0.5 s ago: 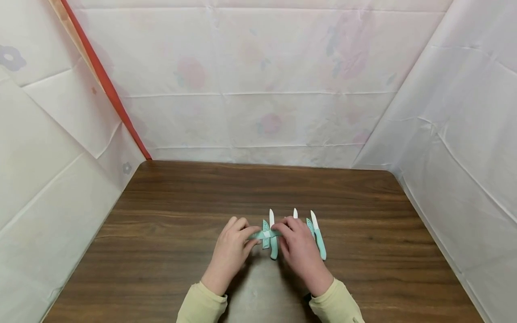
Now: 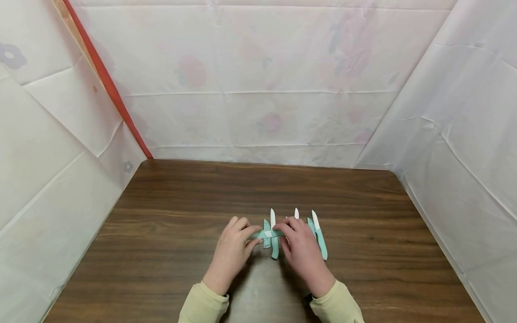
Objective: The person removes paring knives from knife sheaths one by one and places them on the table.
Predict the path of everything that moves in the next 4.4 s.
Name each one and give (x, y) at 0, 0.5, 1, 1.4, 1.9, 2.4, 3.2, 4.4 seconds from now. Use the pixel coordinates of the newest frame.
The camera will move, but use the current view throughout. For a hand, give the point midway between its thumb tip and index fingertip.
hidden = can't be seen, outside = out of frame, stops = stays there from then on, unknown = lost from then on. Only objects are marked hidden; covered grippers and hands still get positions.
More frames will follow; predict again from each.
teal paring knife with white blade: (274, 233) (275, 234) (276, 233) (278, 233) (279, 233) (281, 233) (285, 233) (293, 231)
right hand: (271, 235) (272, 235) (273, 235) (275, 235) (277, 235) (279, 234) (282, 234) (290, 233)

